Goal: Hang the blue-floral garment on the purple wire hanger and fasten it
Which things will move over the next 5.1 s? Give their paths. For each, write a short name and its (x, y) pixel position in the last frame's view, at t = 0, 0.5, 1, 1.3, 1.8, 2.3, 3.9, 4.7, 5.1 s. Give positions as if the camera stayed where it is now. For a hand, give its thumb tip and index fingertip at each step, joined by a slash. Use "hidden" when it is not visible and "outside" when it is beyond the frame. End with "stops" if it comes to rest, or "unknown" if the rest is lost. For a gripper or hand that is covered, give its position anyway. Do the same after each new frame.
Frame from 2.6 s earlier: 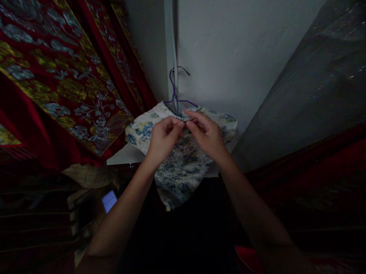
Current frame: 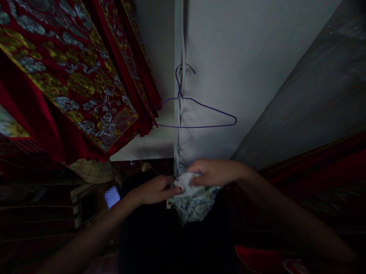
white garment with blue floral print: (194, 196) (173, 166) (179, 162) (188, 151) (198, 144) (192, 148) (182, 152) (180, 148) (186, 146)
purple wire hanger: (181, 104) (181, 104) (188, 103) (185, 99) (182, 93) (189, 99) stops
left hand: (182, 192)/(175, 198) (148, 165)/(147, 169) (156, 126)/(161, 114) (154, 123)/(159, 117) (154, 109)/(151, 111) (161, 116)/(153, 120) unknown
right hand: (192, 190)/(192, 193) (197, 133)/(194, 134) (209, 142)/(204, 142) (232, 126)/(254, 100) unknown

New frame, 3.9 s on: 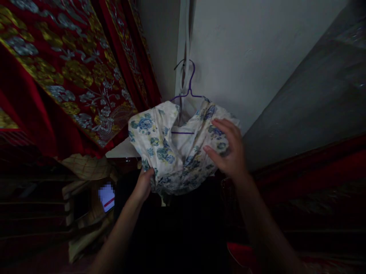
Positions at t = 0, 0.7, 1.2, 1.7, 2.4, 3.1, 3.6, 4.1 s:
white garment with blue floral print: (182, 151) (178, 147) (186, 144) (188, 147) (178, 146) (181, 189) (173, 164) (181, 159)
purple wire hanger: (189, 96) (189, 96) (189, 96) (189, 96) (189, 96) (189, 96) (189, 96) (199, 100)
right hand: (204, 147)/(209, 131) (180, 173)/(184, 187) (193, 137)/(190, 144) (201, 114)/(198, 123) (181, 168)/(180, 175) (179, 190)/(168, 177) (188, 129)/(185, 124) (207, 137)/(206, 134)

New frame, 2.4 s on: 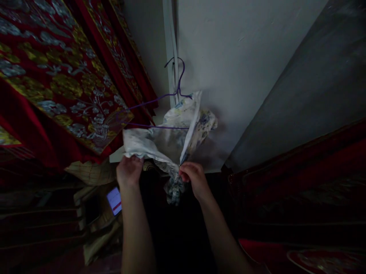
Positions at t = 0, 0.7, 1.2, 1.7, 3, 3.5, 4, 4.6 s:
white garment with blue floral print: (176, 146) (180, 189) (172, 165) (180, 158) (181, 147) (190, 144) (143, 175) (176, 133)
purple wire hanger: (177, 98) (177, 98) (177, 98) (189, 99) (180, 93) (181, 83) (130, 142) (173, 93)
left hand: (126, 153)/(125, 156) (179, 172)/(183, 160) (144, 168)/(146, 167) (140, 141)/(144, 142) (142, 110)/(141, 115) (157, 96)/(171, 104) (134, 145)/(132, 154) (175, 156)/(178, 142)
right hand: (180, 168)/(180, 175) (177, 191)/(168, 178) (184, 128)/(181, 123) (205, 134)/(204, 131) (233, 107)/(219, 118) (233, 139)/(216, 136) (185, 150)/(186, 151) (229, 81)/(229, 88)

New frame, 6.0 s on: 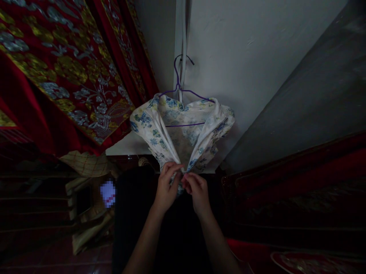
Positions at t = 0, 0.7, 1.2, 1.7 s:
white garment with blue floral print: (182, 139) (179, 137) (178, 143) (168, 142)
left hand: (179, 174)/(185, 166) (187, 169)/(180, 164) (182, 104)/(179, 105) (121, 137)/(126, 138)
right hand: (185, 173)/(183, 182) (197, 93)/(195, 100) (181, 105)/(179, 117) (173, 156)/(173, 167)

